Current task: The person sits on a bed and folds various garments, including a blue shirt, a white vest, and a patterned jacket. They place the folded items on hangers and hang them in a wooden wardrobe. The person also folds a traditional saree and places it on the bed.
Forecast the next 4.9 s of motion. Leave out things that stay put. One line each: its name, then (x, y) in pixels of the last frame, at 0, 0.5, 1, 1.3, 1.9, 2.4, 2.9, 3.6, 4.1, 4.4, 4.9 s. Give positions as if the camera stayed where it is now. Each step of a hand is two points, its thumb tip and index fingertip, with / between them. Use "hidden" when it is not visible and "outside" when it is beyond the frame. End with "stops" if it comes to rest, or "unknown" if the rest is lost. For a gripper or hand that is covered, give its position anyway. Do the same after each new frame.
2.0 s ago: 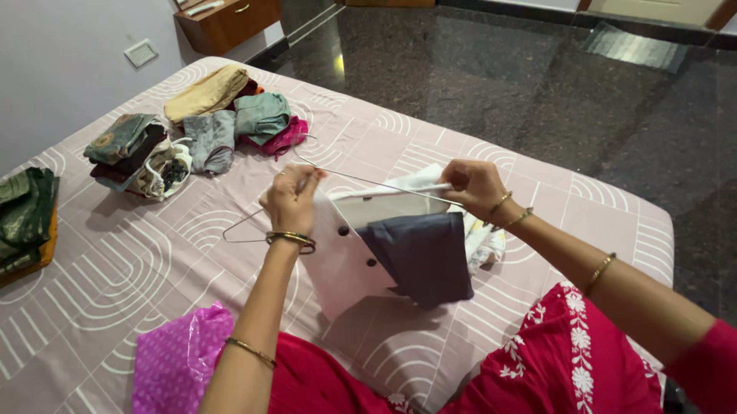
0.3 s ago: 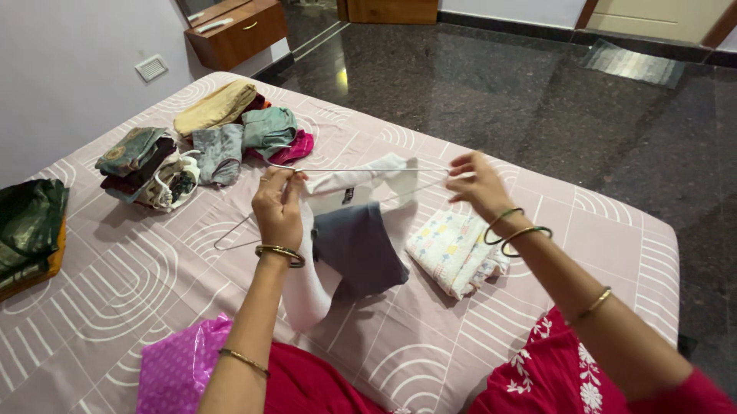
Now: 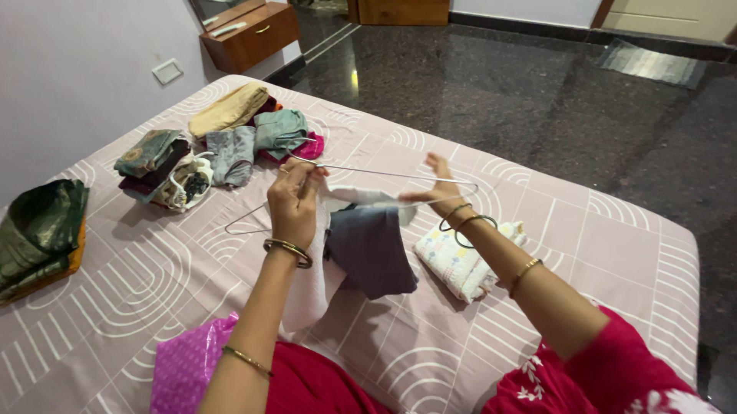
white buttoned vest: (334, 230) (353, 216) (362, 206) (360, 206) (386, 216) (385, 210) (391, 209) (384, 230) (361, 221) (359, 191) (374, 213)
wire hanger: (328, 186) (313, 181) (323, 176) (338, 172) (354, 169) (360, 151) (365, 151) (351, 178) (371, 161) (372, 139) (376, 124)
folded blue garment: (371, 248) (347, 251) (370, 237) (378, 237) (381, 247) (384, 244) (399, 240) (400, 257) (386, 229) (385, 195) (389, 245)
left hand: (321, 167)/(323, 171) (283, 170)/(287, 170) (307, 172)/(312, 169) (321, 163)/(324, 164) (352, 165)/(347, 153) (331, 153)/(326, 141) (347, 160)/(342, 143) (321, 185)/(322, 181) (332, 170)/(332, 169) (327, 150)/(325, 146) (312, 138)/(311, 141)
right hand: (403, 199)/(429, 158) (420, 152)/(424, 151) (455, 141)/(456, 140) (403, 170)/(410, 173) (436, 166)/(438, 160) (452, 156)/(456, 144) (460, 154)/(466, 142) (453, 171)/(461, 166) (411, 166)/(410, 142) (404, 130)/(404, 124) (437, 113)/(454, 83)

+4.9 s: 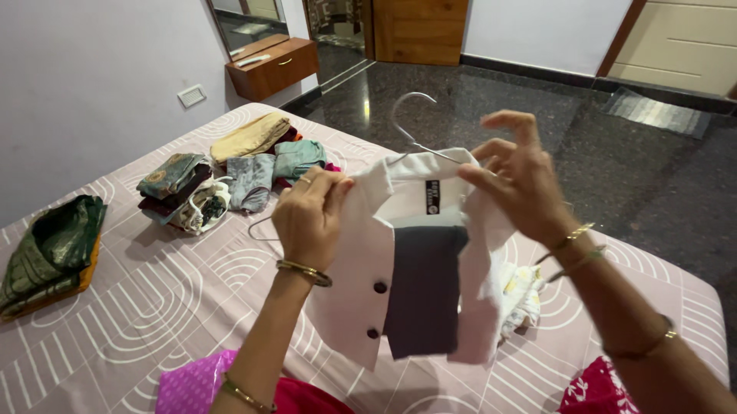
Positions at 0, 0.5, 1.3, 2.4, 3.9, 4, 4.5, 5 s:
white buttoned vest: (403, 253) (403, 268) (393, 309) (396, 320) stops
wire hanger: (412, 170) (397, 192) (386, 260) stops
folded blue garment: (424, 290) (420, 303) (381, 291) (381, 291) hidden hidden hidden hidden
left hand: (348, 179)/(345, 181) (338, 205)/(332, 209) (379, 345)/(367, 321) (397, 319)/(393, 314) (397, 317)/(391, 313) (394, 316)/(390, 313) stops
right hand: (468, 160)/(484, 134) (476, 195)/(483, 193) (424, 335)/(429, 316) (401, 306)/(408, 303) (396, 321)/(400, 316) (395, 321)/(399, 316) (401, 319)/(402, 312) (408, 317)/(408, 313)

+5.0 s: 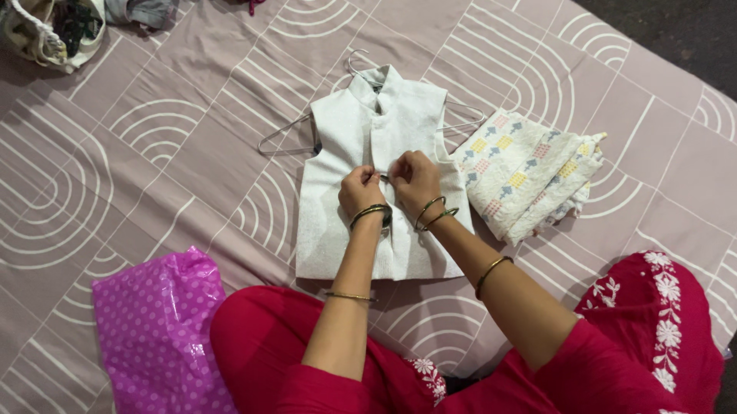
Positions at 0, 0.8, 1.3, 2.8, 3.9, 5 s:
white buttoned vest: (380, 179) (375, 180) (382, 189) (380, 196) (379, 192) (381, 189)
left hand: (375, 176)/(374, 173) (374, 178)/(369, 181) (385, 202)/(378, 194) (380, 232)/(377, 224) (375, 228)/(374, 227) (380, 227)/(370, 223)
right hand: (398, 177)/(398, 172) (389, 180)/(400, 174) (389, 170)/(402, 176) (394, 230)/(394, 228) (391, 238)/(395, 230) (389, 221)/(395, 227)

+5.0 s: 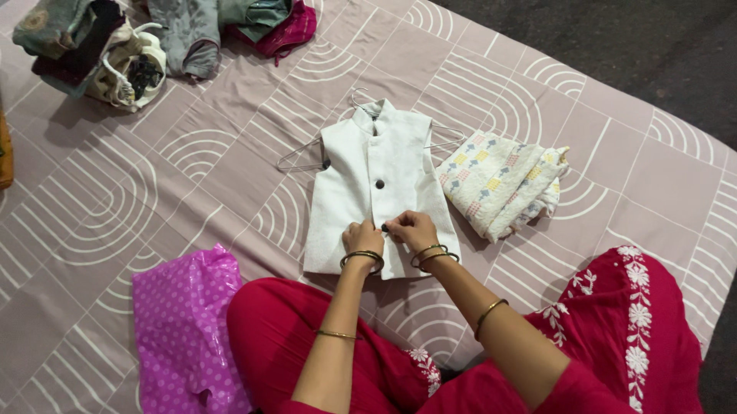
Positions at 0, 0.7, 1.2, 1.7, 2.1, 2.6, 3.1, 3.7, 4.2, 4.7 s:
white buttoned vest: (379, 193) (378, 201) (389, 202) (382, 177) (377, 156) (375, 145) (395, 171) stops
wire hanger: (368, 127) (368, 127) (372, 125) (368, 127) (370, 110) stops
patterned cream jacket: (502, 184) (502, 184) (502, 184) (502, 184) (502, 184) (502, 184) (508, 201) (475, 190) (485, 195) (515, 180)
left hand: (380, 231)/(371, 229) (362, 231)/(342, 220) (345, 254)/(321, 246) (310, 171)/(298, 157) (308, 133)/(301, 131) (360, 139)/(356, 121) (399, 181)/(386, 165) (429, 207)/(401, 187) (477, 204)/(492, 184) (475, 140)/(468, 134)
right hand: (387, 223)/(392, 229) (416, 223)/(429, 216) (440, 240)/(448, 233) (454, 147)/(457, 128) (439, 113)/(438, 117) (437, 116)/(440, 120) (504, 174)/(515, 169) (501, 248)/(504, 239) (693, 220)/outside (556, 161)/(565, 157)

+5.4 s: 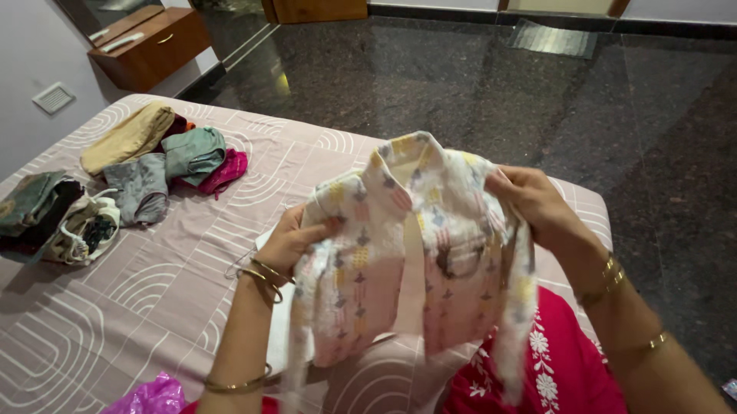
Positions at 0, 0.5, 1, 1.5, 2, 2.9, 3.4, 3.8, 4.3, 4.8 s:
white buttoned vest: (276, 299) (276, 299) (276, 299) (273, 244) (256, 235) (165, 178) (329, 205) (388, 226) (367, 268) (371, 301)
wire hanger: (240, 267) (240, 267) (240, 267) (281, 201) (266, 197) (268, 118) (307, 143) (373, 171) (335, 203) (328, 228)
patterned cream jacket: (412, 253) (391, 294) (403, 297) (390, 297) (387, 297) (392, 306) (377, 301) (359, 303) (346, 303) (350, 318)
left hand: (334, 227)/(343, 212) (386, 303)/(376, 278) (347, 289)/(345, 273) (351, 283)/(355, 288) (356, 283)/(358, 285) (324, 268)/(321, 249) (369, 279)/(364, 267) (302, 251)/(315, 222) (336, 268)/(352, 224) (354, 249)/(354, 228)
right hand: (490, 176)/(476, 187) (394, 298)/(407, 260) (481, 239)/(490, 226) (320, 210)/(314, 205) (299, 208)/(300, 207) (406, 70)/(412, 73) (466, 147)/(465, 151) (421, 191)/(422, 194) (356, 220)/(358, 221) (363, 241)/(360, 236)

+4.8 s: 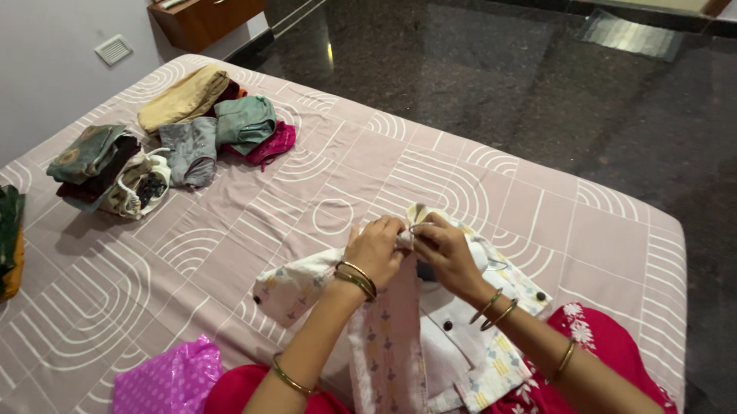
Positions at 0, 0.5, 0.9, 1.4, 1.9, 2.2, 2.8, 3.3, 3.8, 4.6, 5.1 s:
white buttoned vest: (451, 322) (460, 325) (457, 318) (450, 320) (431, 296) (428, 299) (429, 294) (433, 295) (433, 304) (434, 303) (382, 243)
wire hanger: (417, 239) (423, 263) (407, 287) (394, 276) (368, 246) (364, 243) (365, 240) (367, 243) (362, 245) (370, 232) (382, 172)
patterned cream jacket: (391, 320) (398, 329) (396, 328) (392, 322) (384, 330) (379, 329) (380, 332) (383, 331) (384, 337) (385, 326) (388, 212)
left hand: (403, 249)/(404, 227) (414, 273)/(415, 259) (400, 291)/(397, 284) (394, 280)/(385, 281) (363, 240)/(353, 256) (360, 235)/(354, 253) (366, 229)/(358, 249) (373, 236)/(366, 251) (369, 236)/(359, 258) (376, 220)/(369, 238) (404, 171)/(388, 163)
right hand: (413, 242)/(409, 237) (422, 271)/(428, 244) (428, 246)/(445, 257) (445, 235)/(448, 229) (481, 214)/(469, 216) (474, 203)/(479, 204) (478, 192)/(483, 188) (472, 204)/(485, 193) (483, 205)/(475, 208) (460, 217)/(471, 213) (452, 183)/(465, 139)

